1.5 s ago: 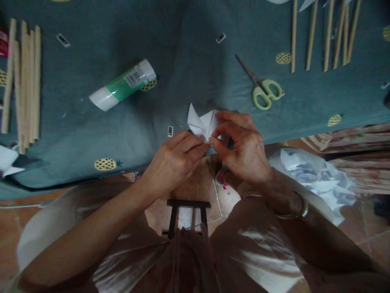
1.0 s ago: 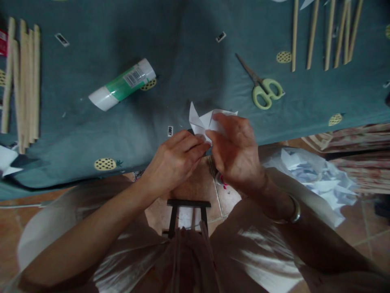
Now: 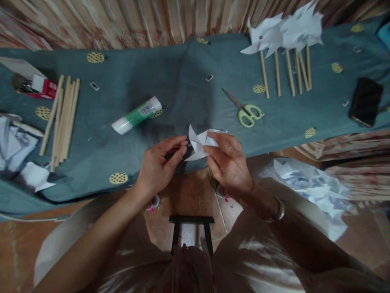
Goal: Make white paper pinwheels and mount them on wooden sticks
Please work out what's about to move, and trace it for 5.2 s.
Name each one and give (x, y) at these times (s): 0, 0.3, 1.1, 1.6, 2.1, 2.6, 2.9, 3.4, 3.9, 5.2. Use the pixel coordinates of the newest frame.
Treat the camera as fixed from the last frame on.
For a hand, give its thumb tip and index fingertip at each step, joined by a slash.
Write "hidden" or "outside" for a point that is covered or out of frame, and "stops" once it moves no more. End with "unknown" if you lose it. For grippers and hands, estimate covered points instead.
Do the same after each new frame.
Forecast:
white paper pinwheel: (202, 146) (202, 142) (200, 130) (195, 136) (199, 132) (203, 130) (202, 129) (200, 138) (200, 142) (203, 142)
left hand: (187, 149)/(188, 139) (195, 142)/(197, 135) (186, 122)/(198, 130) (204, 141)/(199, 131) (202, 136)/(200, 129) (204, 133)/(200, 126) (203, 133)/(197, 125) (201, 142)/(199, 129) (203, 148)/(199, 132) (208, 148)/(203, 131)
right hand: (208, 155)/(200, 150) (211, 151)/(201, 146) (211, 155)/(203, 132) (209, 161)/(195, 134) (228, 147)/(218, 106) (227, 123)/(219, 124) (222, 126)/(218, 127) (219, 151)/(209, 135) (214, 153)/(208, 153) (210, 149)/(210, 153)

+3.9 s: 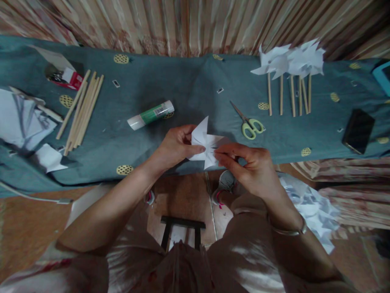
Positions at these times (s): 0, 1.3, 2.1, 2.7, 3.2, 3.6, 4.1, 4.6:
white paper pinwheel: (206, 146) (209, 147) (208, 146) (206, 134) (202, 137) (202, 137) (203, 139) (203, 141)
left hand: (209, 152)/(206, 137) (213, 153)/(210, 137) (210, 153)/(210, 135) (206, 139)/(204, 126) (204, 141)/(203, 128) (205, 142)/(200, 127) (205, 145)/(199, 127) (205, 146)/(201, 129)
right hand: (217, 158)/(212, 157) (214, 153)/(214, 158) (215, 153)/(213, 155) (223, 135)/(214, 142) (207, 134)/(208, 142) (202, 139)/(209, 145) (199, 142)/(214, 153) (200, 143)/(213, 154)

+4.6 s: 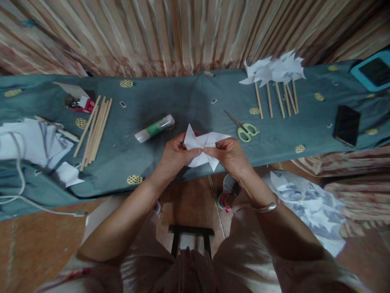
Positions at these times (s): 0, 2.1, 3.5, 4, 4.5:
white paper pinwheel: (203, 147) (137, 137) (141, 174) (171, 159) (176, 156)
small red box of thumbtacks: (80, 102) (80, 102) hidden (184, 79) (193, 83)
left hand: (205, 152)/(200, 137) (132, 143)/(136, 147) (128, 176)/(151, 168) (171, 164)/(173, 158) (178, 161)/(175, 159)
right hand: (200, 150)/(213, 158) (87, 120)/(86, 125) unknown

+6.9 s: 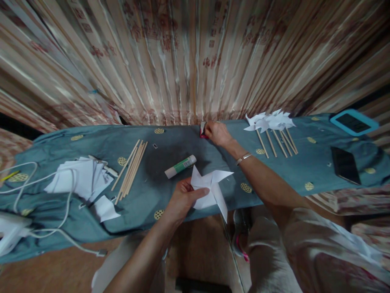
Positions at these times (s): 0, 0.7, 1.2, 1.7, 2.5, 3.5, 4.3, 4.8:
white paper pinwheel: (210, 188) (210, 187) (208, 186) (207, 184) (203, 172) (209, 169) stops
left hand: (214, 191)/(209, 187) (215, 190)/(209, 187) (213, 189)/(207, 185) (211, 186)/(205, 181) (206, 175)/(200, 168) (210, 171)/(207, 168) stops
right hand: (208, 129)/(206, 131) (208, 131)/(204, 130) (208, 131)/(204, 132) (210, 132)/(207, 131) (226, 169)/(225, 169) (227, 170)/(228, 173) (225, 176)/(225, 177) (228, 177)/(227, 179)

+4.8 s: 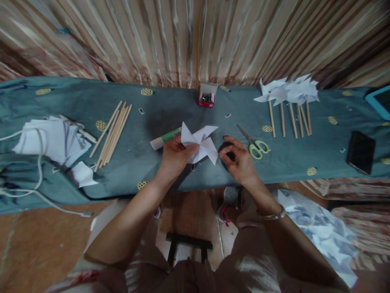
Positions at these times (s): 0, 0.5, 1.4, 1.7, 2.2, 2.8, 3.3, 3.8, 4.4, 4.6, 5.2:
white paper pinwheel: (199, 144) (202, 146) (203, 148) (203, 149) (203, 149) (201, 148) (201, 148) (203, 150) (207, 151) stops
metal thumbtack: (219, 153) (211, 153) (207, 151) stops
left hand: (201, 147)/(197, 143) (204, 148)/(202, 144) (211, 152)/(204, 149) (211, 151)/(203, 150) (209, 152)/(204, 149) (212, 155)/(204, 145) (212, 153)/(204, 145) (213, 153)/(203, 147) (212, 153)/(205, 148) stops
right hand: (222, 154)/(220, 156) (212, 154)/(212, 155) (208, 155)/(209, 153) (209, 154)/(210, 153) (209, 154)/(210, 154) (207, 154)/(209, 153) (208, 153)/(209, 152) (207, 152)/(210, 137) (210, 152)/(213, 139) stops

